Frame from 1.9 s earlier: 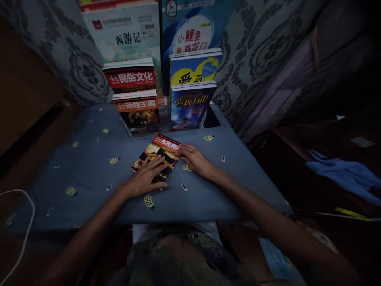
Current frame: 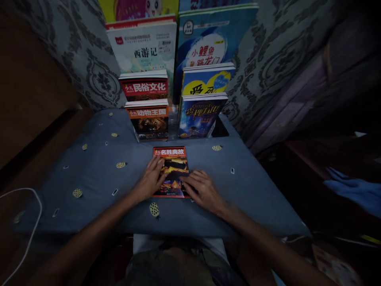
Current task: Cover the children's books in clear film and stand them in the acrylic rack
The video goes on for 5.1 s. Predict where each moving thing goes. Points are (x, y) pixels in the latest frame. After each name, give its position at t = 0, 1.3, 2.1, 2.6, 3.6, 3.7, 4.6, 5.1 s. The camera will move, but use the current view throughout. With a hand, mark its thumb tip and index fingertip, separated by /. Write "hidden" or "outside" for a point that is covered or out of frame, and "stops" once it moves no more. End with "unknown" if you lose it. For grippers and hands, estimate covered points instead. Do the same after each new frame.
red-topped children's book (名胜典故): (170, 171) (168, 170) (167, 170) (167, 170) (166, 170) (165, 170) (167, 157) (165, 169)
left hand: (165, 171)/(164, 159) (163, 163)/(161, 152) (183, 159)/(187, 151) (163, 164)/(160, 152) (157, 157)/(155, 147) (155, 153)/(151, 147) (150, 142)/(155, 147) (151, 165)/(155, 160)
right hand: (183, 183)/(175, 180) (169, 176)/(174, 160) (173, 186)/(176, 170) (173, 183)/(175, 168) (172, 175)/(176, 161) (172, 175)/(175, 161) (186, 151)/(179, 143) (185, 175)/(177, 165)

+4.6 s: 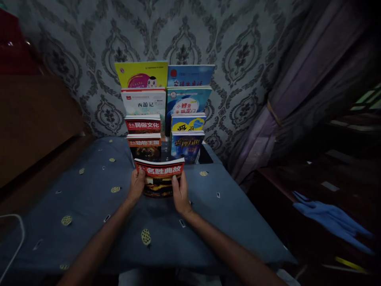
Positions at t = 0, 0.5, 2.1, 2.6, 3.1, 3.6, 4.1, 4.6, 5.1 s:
red-topped children's book (名胜典故): (159, 180) (157, 191) (144, 151) stops
left hand: (146, 166)/(150, 171) (145, 185)/(149, 183) (124, 140)/(135, 140) (127, 143)/(133, 150) (132, 144)/(134, 151) (134, 144)/(129, 130) (133, 144)/(137, 132) (135, 144)/(136, 132) (134, 143)/(131, 135)
right hand: (175, 175)/(170, 168) (174, 197)/(168, 188) unknown

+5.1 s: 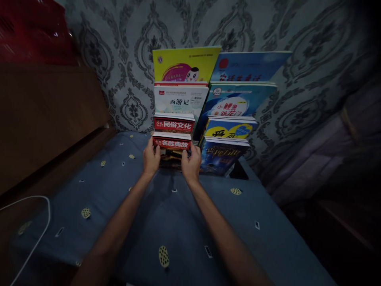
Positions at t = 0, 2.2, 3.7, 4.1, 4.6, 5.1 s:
left hand: (159, 144)/(157, 135) (159, 144)/(156, 132) (159, 139)/(156, 128) stops
right hand: (185, 150)/(185, 141) (187, 147)/(187, 136) (185, 142)/(188, 132) (184, 138)/(187, 132) (185, 137)/(184, 133) (184, 137)/(184, 134)

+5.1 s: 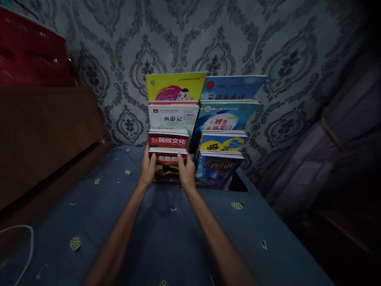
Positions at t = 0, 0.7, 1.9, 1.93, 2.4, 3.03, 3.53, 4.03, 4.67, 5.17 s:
left hand: (155, 152)/(151, 141) (153, 165)/(144, 153) (202, 173)/(193, 156) (202, 173)/(193, 156) (201, 173)/(196, 156) (200, 174)/(197, 156) (197, 184)/(197, 168) (174, 187)/(181, 179) (145, 182)/(148, 175) (145, 181)/(148, 176)
right hand: (179, 152)/(178, 148) (182, 181)/(184, 167) (233, 172)/(234, 162) (233, 172)/(233, 163) (232, 172)/(233, 163) (230, 172)/(231, 162) (248, 184)/(246, 176) (243, 188)/(241, 180) (244, 197)/(243, 189) (243, 199)/(242, 197)

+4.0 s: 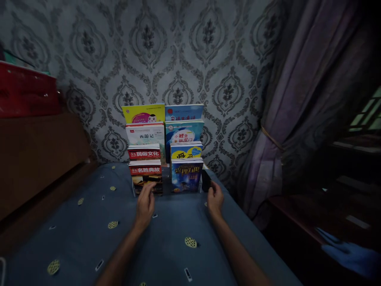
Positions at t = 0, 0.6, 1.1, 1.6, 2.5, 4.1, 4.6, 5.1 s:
left hand: (151, 193)/(157, 184) (128, 194)/(131, 187) (129, 194)/(132, 189) (129, 193)/(132, 188) (130, 193)/(132, 187) (132, 159)/(133, 153) (131, 152)/(128, 142) (135, 149)/(137, 141)
right hand: (210, 188)/(209, 181) (212, 195)/(212, 189) (211, 197)/(211, 195) (210, 199)/(209, 197) (212, 197)/(217, 192) unknown

